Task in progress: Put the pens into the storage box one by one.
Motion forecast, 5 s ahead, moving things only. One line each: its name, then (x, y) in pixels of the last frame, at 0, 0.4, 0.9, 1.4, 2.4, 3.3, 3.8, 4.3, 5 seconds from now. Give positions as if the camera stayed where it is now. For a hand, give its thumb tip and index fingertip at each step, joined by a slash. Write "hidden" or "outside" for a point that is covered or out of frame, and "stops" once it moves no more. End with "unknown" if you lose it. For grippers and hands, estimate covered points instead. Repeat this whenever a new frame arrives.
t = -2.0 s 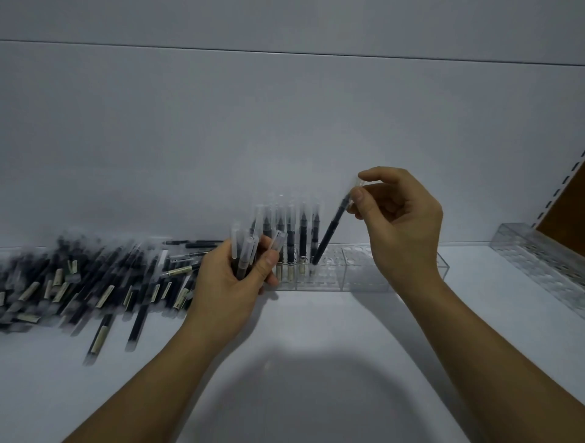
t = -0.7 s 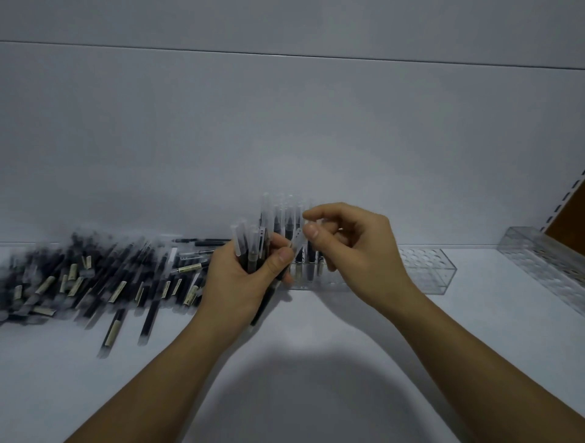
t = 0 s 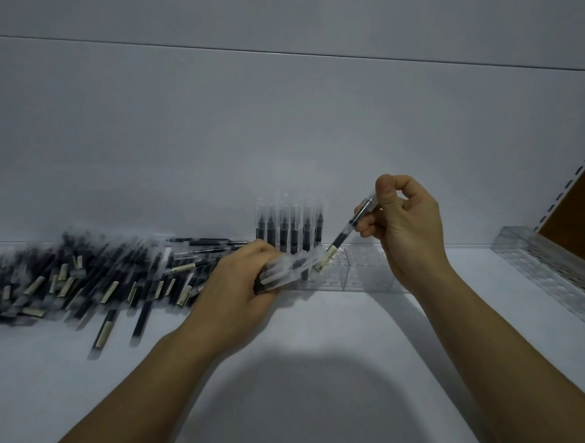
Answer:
clear plastic pen storage box: (351, 269) (351, 269) (351, 269) (351, 269) (348, 268) (323, 268) stops
small bunch of black pens: (279, 274) (284, 294) (281, 292) (283, 294) (287, 298) (264, 266) (248, 253) (252, 257) (254, 247)
black pen with clear cap: (347, 230) (347, 221) (347, 223) (324, 233) hidden hidden hidden hidden hidden
black pen with clear cap: hidden hidden hidden hidden hidden (282, 268) (344, 215) (335, 207) (307, 231)
left hand: (279, 274)/(288, 275) (277, 299)/(307, 272) (282, 296)/(306, 271) (284, 298)/(305, 280) (286, 300)/(308, 290) (297, 265)/(310, 256) (271, 248)/(276, 253) (271, 256)/(281, 239) (269, 248)/(271, 245)
right hand: (382, 177)/(377, 191) (370, 188)/(387, 188) (359, 190)/(375, 185) (341, 205)/(341, 191) (385, 237)/(376, 238) (294, 251)/(291, 245) (368, 193)/(364, 189) (338, 204)/(345, 182) (306, 229)/(303, 204)

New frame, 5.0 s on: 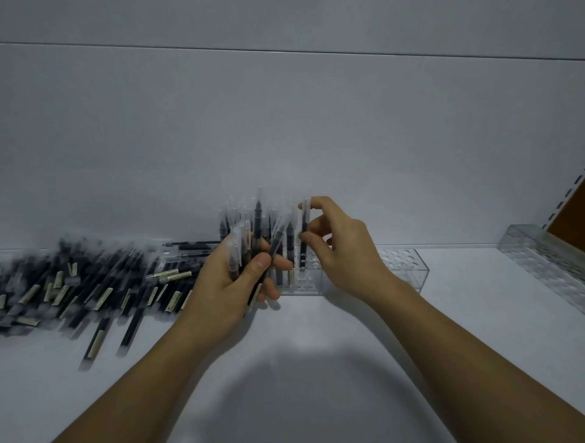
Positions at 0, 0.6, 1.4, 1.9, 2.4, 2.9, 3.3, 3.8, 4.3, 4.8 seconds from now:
small bunch of black pens: (250, 251) (259, 256) (253, 256) (250, 255) (240, 254) (244, 253) (272, 274) (267, 255) (257, 251) (260, 248)
black pen with clear cap: (268, 258) (285, 261) (352, 212) (326, 221) (318, 238) (315, 241) (315, 241) (315, 241) (315, 241) hidden
black pen with clear cap: hidden hidden (275, 229) (302, 239) (294, 230) (296, 236) (315, 233) (354, 211) (339, 217) (307, 232)
left hand: (265, 253)/(268, 249) (280, 262)/(282, 262) (273, 258)/(270, 253) (273, 253)/(279, 254) (268, 247)/(271, 255) (272, 250)/(275, 257) (297, 271)/(291, 284) (270, 264)/(289, 252) (264, 252)/(275, 247) (270, 253)/(277, 246)
right hand: (304, 231)/(300, 206) (294, 239)/(303, 229) (373, 194)/(380, 171) (336, 204)/(333, 172) (323, 221)/(319, 191) (315, 222)/(313, 212) (329, 209)/(323, 210) (370, 192)/(372, 173) (345, 205)/(362, 164) (308, 218)/(310, 186)

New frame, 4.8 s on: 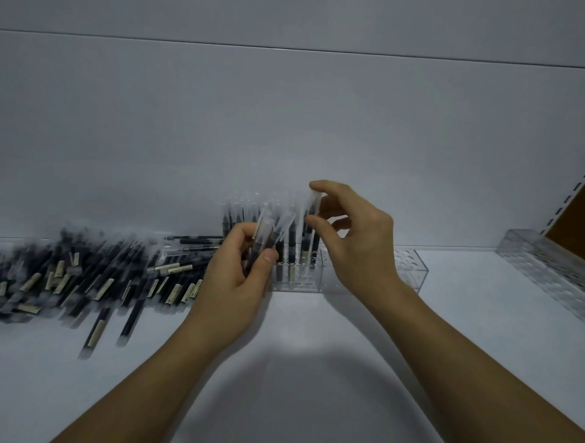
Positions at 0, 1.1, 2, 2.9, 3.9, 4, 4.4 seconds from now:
black pen with clear cap: hidden (325, 219) (317, 240) hidden hidden hidden hidden
black pen with clear cap: hidden hidden hidden (292, 247) (332, 221) (327, 223) (308, 236)
left hand: (272, 248)/(279, 242) (271, 242)/(283, 233) (277, 247)/(285, 246) (267, 232)/(283, 242) (269, 245)/(268, 227) (267, 245)/(268, 226) (270, 248)/(277, 227)
right hand: (310, 215)/(313, 184) (357, 191)/(352, 194) (319, 214)/(319, 209) (318, 222)/(312, 217) (346, 199)/(346, 184) (335, 201)/(335, 186) (309, 215)/(316, 191)

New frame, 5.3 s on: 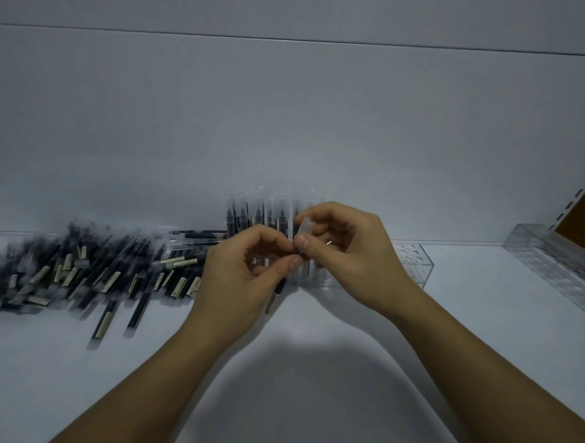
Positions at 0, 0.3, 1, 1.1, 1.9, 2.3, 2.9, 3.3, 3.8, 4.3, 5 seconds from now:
black pen with clear cap: (288, 267) (328, 235) (352, 215) (346, 220) (330, 237) hidden hidden hidden hidden hidden hidden
large bunch of black pens: hidden hidden hidden hidden (189, 265) (189, 265) (189, 265) (192, 268) (205, 242) (195, 228) (158, 151)
left hand: (297, 260)/(291, 249) (283, 253)/(295, 241) (307, 306)/(318, 267) (311, 310)/(320, 270) (308, 305)/(319, 295) (266, 278)/(274, 257) (207, 260)/(182, 249) (225, 271)/(196, 268) (207, 271)/(192, 254) (190, 239)/(187, 233) (212, 149)/(211, 169)
right hand: (297, 238)/(298, 223) (342, 200)/(337, 182) (368, 186)/(366, 167) (357, 192)/(361, 170) (330, 216)/(335, 197) (316, 227)/(320, 215) (283, 278)/(275, 265) (270, 281)/(266, 274) (272, 273)/(270, 271) (269, 278)/(268, 279) (287, 259)/(282, 267)

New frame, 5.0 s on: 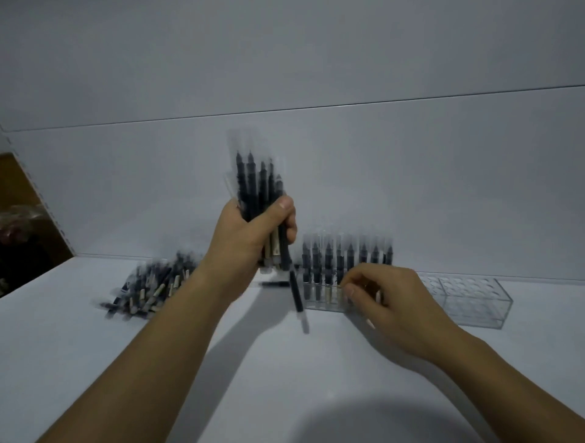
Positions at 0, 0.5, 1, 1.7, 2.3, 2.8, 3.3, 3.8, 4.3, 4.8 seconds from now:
large bunch of black pens: (260, 206) (327, 224) (310, 237) (359, 293) (354, 284) (356, 276) (341, 268) (333, 264) (335, 269) (338, 269)
black pen with clear cap: (292, 279) (364, 284) (395, 269) (429, 233) (403, 253) (403, 258) (403, 258) (403, 258) hidden hidden
black pen with clear cap: hidden hidden hidden hidden hidden (381, 279) (428, 241) (427, 239) (401, 259) (398, 263)
left hand: (290, 198)/(289, 213) (349, 222)/(356, 231) (336, 234)/(342, 243) (384, 316)/(384, 309) (386, 307)/(378, 293) (375, 285)/(379, 274) (356, 276)/(363, 273) (352, 280)/(354, 276) (350, 286)/(354, 279) (364, 278)/(366, 265)
right hand: (349, 287)/(344, 294) (353, 300)/(354, 273) (401, 284)/(379, 254) (425, 231)/(430, 210) (399, 254)/(399, 229) (396, 234)/(401, 235) (436, 215)/(428, 221) (434, 226)/(440, 200) (403, 248)/(406, 213) (409, 237)/(409, 229)

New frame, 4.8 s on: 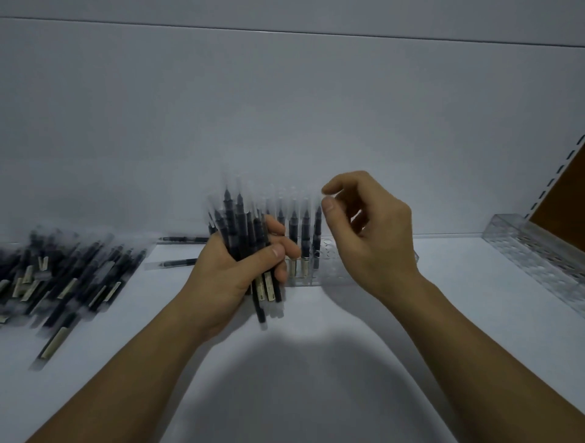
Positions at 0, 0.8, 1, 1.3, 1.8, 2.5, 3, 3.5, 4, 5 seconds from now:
large bunch of black pens: (245, 242) (134, 198) (133, 191) (192, 207) (296, 295) (303, 297) (302, 297) (289, 253) (261, 247) (251, 241)
black pen with clear cap: (253, 288) (232, 247) (274, 253) (345, 217) (367, 186) (334, 210) (322, 228) hidden hidden hidden
black pen with clear cap: hidden hidden hidden hidden hidden hidden hidden hidden (297, 269) (352, 196)
left hand: (281, 250)/(282, 235) (177, 173)/(173, 177) (168, 169)/(167, 179) (226, 205)/(229, 198) (282, 298)/(332, 272) (283, 296)/(321, 245) (281, 296)/(318, 249) (299, 267)/(314, 263) (301, 256)/(307, 229) (274, 246)/(288, 228)
right hand: (329, 200)/(329, 191) (282, 271)/(269, 251) (319, 242)/(307, 238) (373, 176)/(364, 193) (360, 195)/(371, 171) (333, 213)/(339, 186) (317, 241)/(325, 213) (371, 193)/(366, 203) (327, 201)/(329, 203) (374, 176)/(371, 171)

